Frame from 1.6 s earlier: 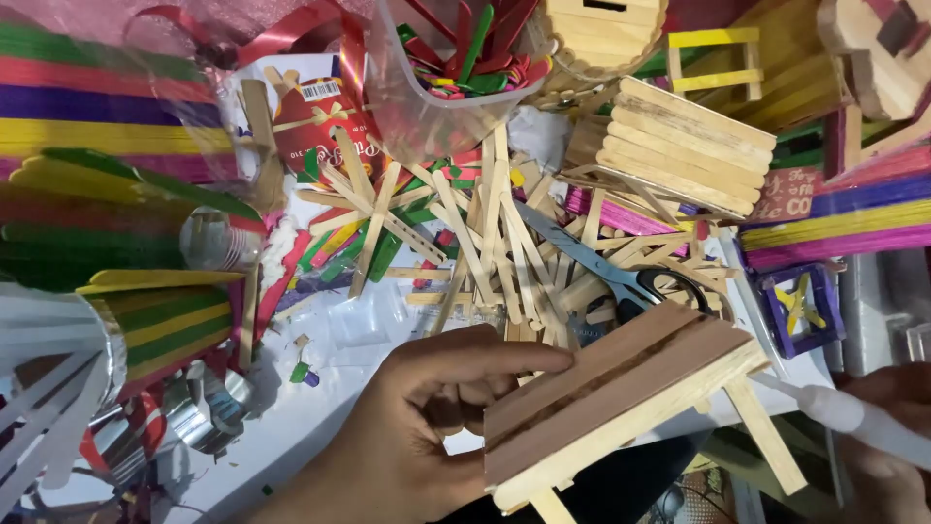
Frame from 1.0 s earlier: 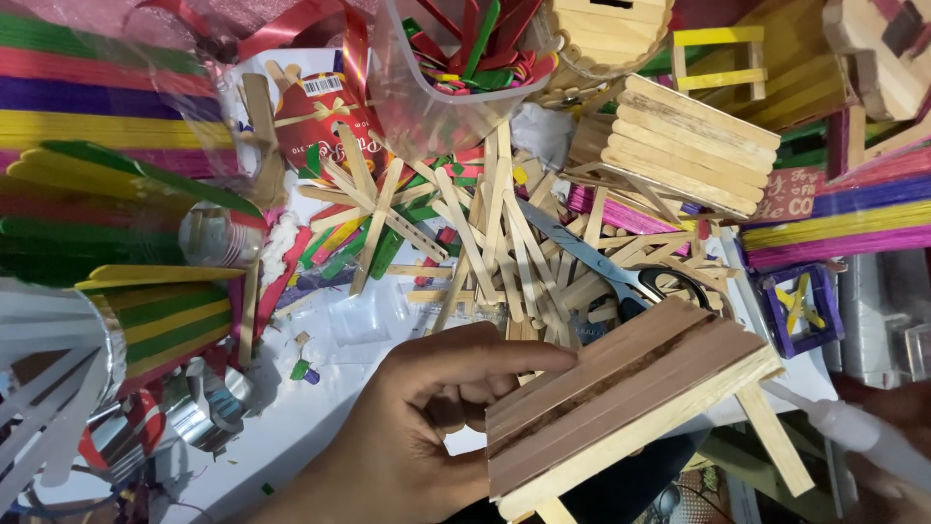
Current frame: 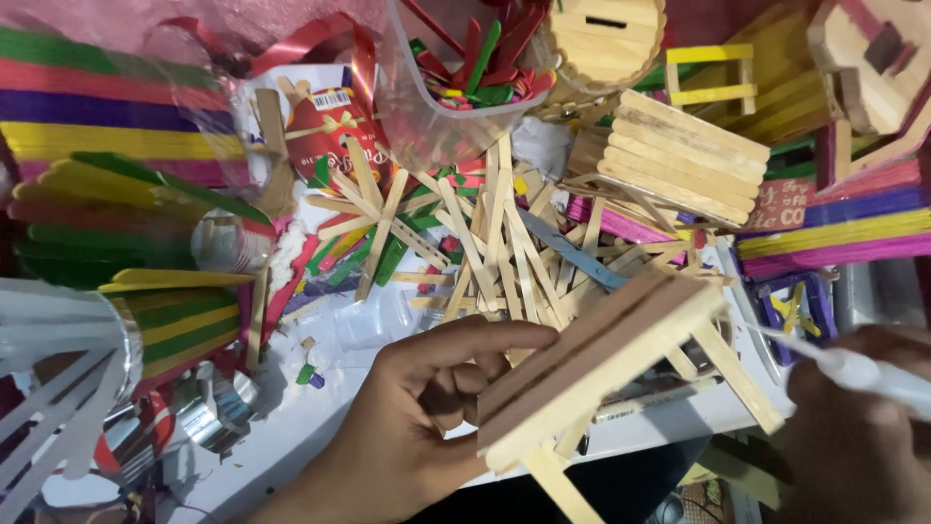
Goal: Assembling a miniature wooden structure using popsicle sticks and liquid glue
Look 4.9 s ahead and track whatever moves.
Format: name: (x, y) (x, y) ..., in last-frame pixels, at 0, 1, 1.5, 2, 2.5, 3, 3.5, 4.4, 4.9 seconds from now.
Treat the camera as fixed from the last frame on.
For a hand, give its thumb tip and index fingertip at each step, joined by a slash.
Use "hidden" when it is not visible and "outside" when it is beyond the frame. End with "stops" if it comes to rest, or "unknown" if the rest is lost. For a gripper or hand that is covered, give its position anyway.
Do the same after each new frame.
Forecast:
miniature popsicle-stick table with dark stripe: (608, 376) (605, 348) (592, 263) (579, 259) (574, 272) (580, 281) (580, 281) (538, 280) (546, 292)
small white glue bottle: (873, 376) (854, 340) (896, 347) (790, 305) (793, 258) (779, 303) (765, 331) (817, 417) (803, 415)
left hand: (512, 439)/(550, 346) (499, 354)/(521, 306) (502, 317)/(519, 302) (494, 322)/(498, 342) (481, 306)/(555, 366) (472, 303)/(526, 373) (464, 307)/(499, 354) (441, 296)/(478, 338) (429, 297)/(454, 358)
right hand: (841, 370)/(851, 365) (828, 351)/(821, 305) (790, 349)/(792, 293) (698, 304)/(709, 252) (691, 262)/(701, 223) (706, 298)/(716, 275) (704, 327)/(703, 286) (779, 418)/(801, 401) (763, 421)/(782, 415)

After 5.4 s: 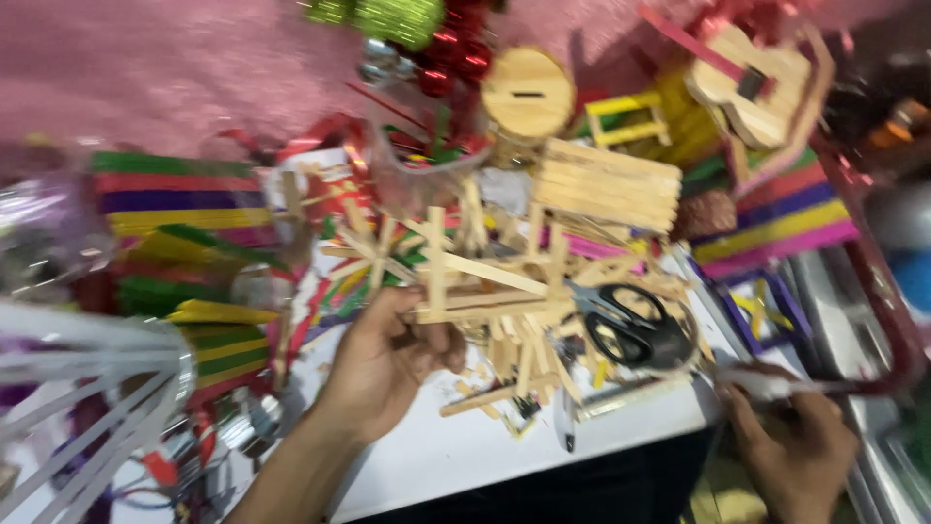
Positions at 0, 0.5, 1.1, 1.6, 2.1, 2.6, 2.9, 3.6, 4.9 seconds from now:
miniature popsicle-stick table with dark stripe: (495, 284) (488, 280) (459, 268) (453, 272) (470, 282) (394, 251) (354, 241) (381, 249) (419, 263)
small white glue bottle: (759, 384) (764, 381) (757, 364) (729, 375) stops
plain popsicle stick: (487, 397) (487, 397) (487, 397) (487, 397) (487, 397) (487, 397) (487, 397) (487, 397) (487, 466)
left hand: (412, 296)/(434, 328) (408, 289)/(435, 325) (377, 288)/(404, 317) (368, 298)/(399, 309) (389, 304)/(419, 320) (309, 292)/(342, 303) (276, 291)/(302, 299) (299, 288)/(335, 298) (338, 293)/(366, 311)
right hand: (729, 400)/(755, 396) (742, 396)/(766, 392) (738, 398)/(800, 366) (772, 409)/(783, 404) (525, 421)/(518, 402) (558, 426)/(561, 412) (526, 396)/(519, 373) (429, 403)/(431, 398) (525, 466)/(511, 447)

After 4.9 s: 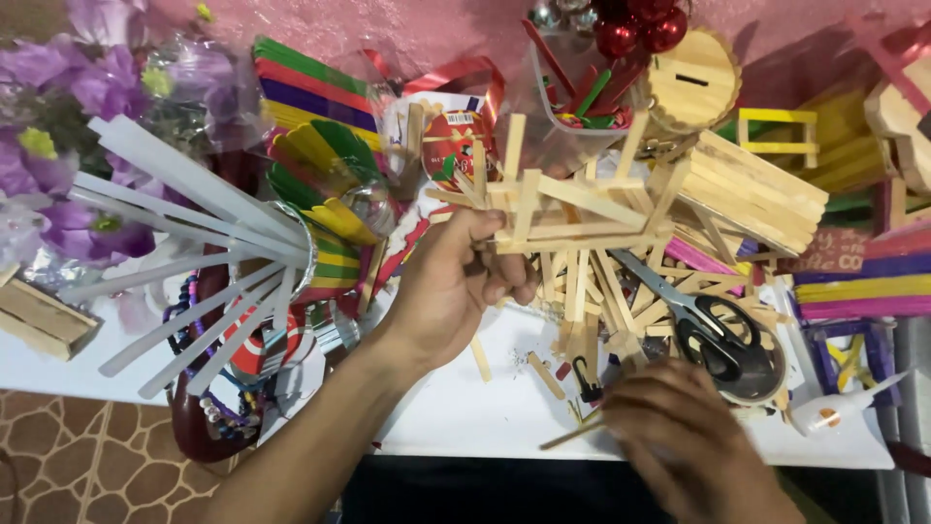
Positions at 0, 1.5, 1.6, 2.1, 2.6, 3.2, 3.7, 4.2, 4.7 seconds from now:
miniature popsicle-stick table with dark stripe: (582, 208) (604, 293) (605, 293) (607, 289) (606, 288) (617, 265) (631, 258) (629, 265) (641, 275)
plain popsicle stick: (582, 431) (657, 288) (655, 289) (645, 283) (646, 280) (662, 266) (681, 263) (671, 267) (682, 279)
left hand: (485, 220)/(510, 246) (526, 263)/(539, 291) (527, 261)/(538, 295) (526, 261)/(534, 298) (529, 263)/(531, 302) (533, 243)/(557, 308) (589, 309)/(576, 213) (581, 295)/(588, 273) (582, 300)/(591, 274)
right hand: (619, 441)/(610, 419) (763, 325)/(700, 289) (754, 335)/(692, 293) (716, 323)/(692, 297) (713, 315)/(697, 291) (673, 307)/(695, 280) (685, 298)/(709, 271) (686, 302)/(701, 275) (739, 307)/(717, 285)

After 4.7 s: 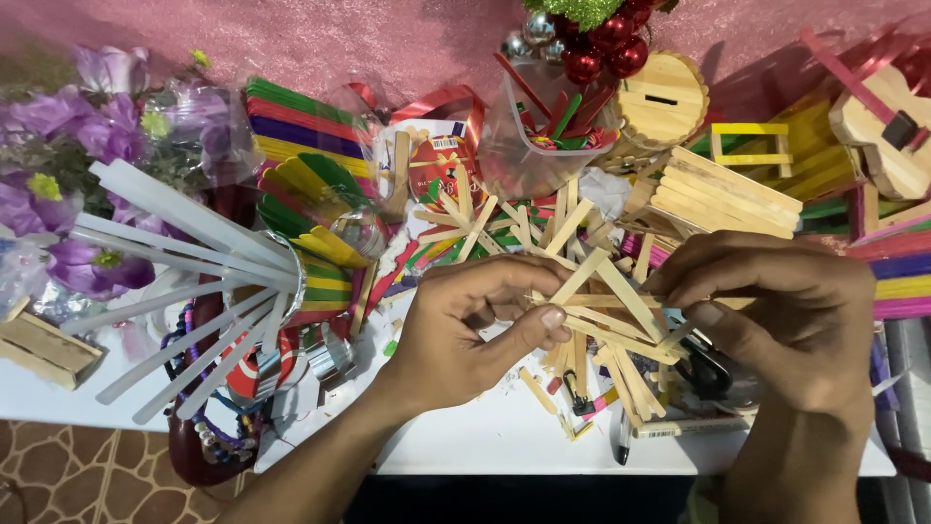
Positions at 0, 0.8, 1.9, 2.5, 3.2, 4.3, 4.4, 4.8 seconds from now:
miniature popsicle-stick table with dark stripe: (607, 298) (578, 263) (612, 289) (584, 286) (545, 263) (532, 260) (518, 269) (528, 278)
plain popsicle stick: (647, 301) (659, 301) (654, 287) (630, 288) (606, 269) hidden hidden (569, 286)
left hand: (553, 323)/(561, 299) (537, 319)/(527, 308) (544, 305)/(541, 292) (533, 301)/(526, 287) (421, 257)/(439, 208) (490, 297)/(417, 178) (507, 318)/(461, 212) (518, 328)/(536, 282)
right hand: (704, 327)/(681, 306) (729, 345)/(724, 271) (709, 309)/(705, 285) (683, 307)/(674, 289) (633, 292)/(617, 289) (604, 317)/(586, 315) (599, 316)/(584, 315) (601, 309)/(587, 316)

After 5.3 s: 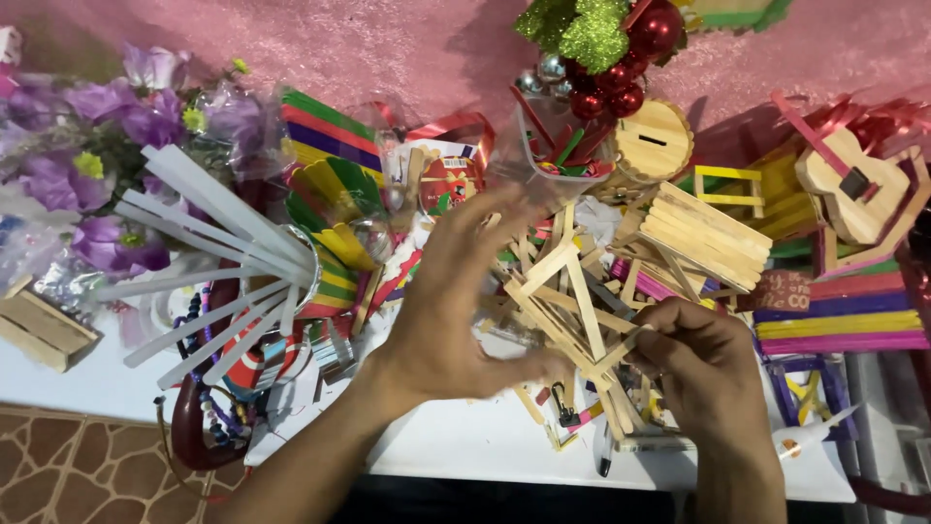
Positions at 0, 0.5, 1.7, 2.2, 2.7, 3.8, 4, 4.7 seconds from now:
miniature popsicle-stick table with dark stripe: (567, 303) (566, 307) (564, 307) (579, 309) (582, 307) (602, 234) (581, 237) (538, 231)
plain popsicle stick: (599, 316) (610, 337) (606, 326) (623, 322) (630, 323) (626, 262) (597, 274) (550, 271)
left hand: (571, 364)/(543, 223) (561, 337)/(544, 318) (556, 339)/(551, 308) (551, 341)/(553, 296) (552, 328)/(542, 308) (593, 353)/(560, 255) (591, 346)/(543, 241) (545, 309)/(516, 233)
right hand: (642, 345)/(638, 337) (638, 361)/(638, 351) (650, 346)/(644, 330) (671, 340)/(669, 323) (673, 341)/(672, 317) (654, 308)/(647, 294) (619, 323)/(613, 309) (564, 320)/(560, 302)

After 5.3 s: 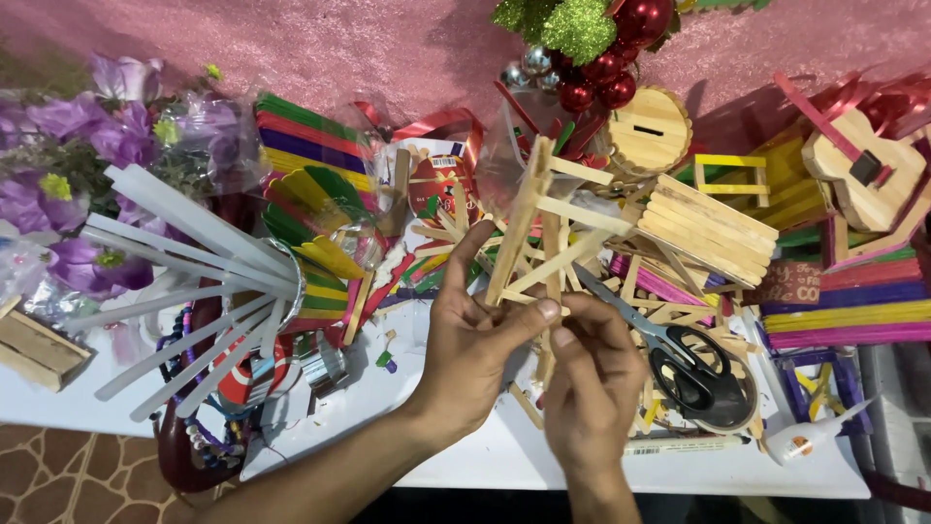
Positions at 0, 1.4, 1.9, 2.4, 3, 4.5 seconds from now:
miniature popsicle-stick table with dark stripe: (550, 230) (647, 240) (658, 250) (632, 287) (633, 316) (636, 300)
plain popsicle stick: (553, 284) (650, 334) hidden hidden (577, 367) hidden
left hand: (543, 318)/(491, 225) (549, 313)/(538, 248) (611, 347)/(566, 224) (567, 346)/(579, 245) (555, 363)/(581, 253) (559, 361)/(574, 253)
right hand: (559, 342)/(559, 302) (663, 324)/(656, 323) (604, 343)/(609, 329) (566, 363)/(568, 355) (559, 380)/(561, 357) (563, 380)/(565, 364)

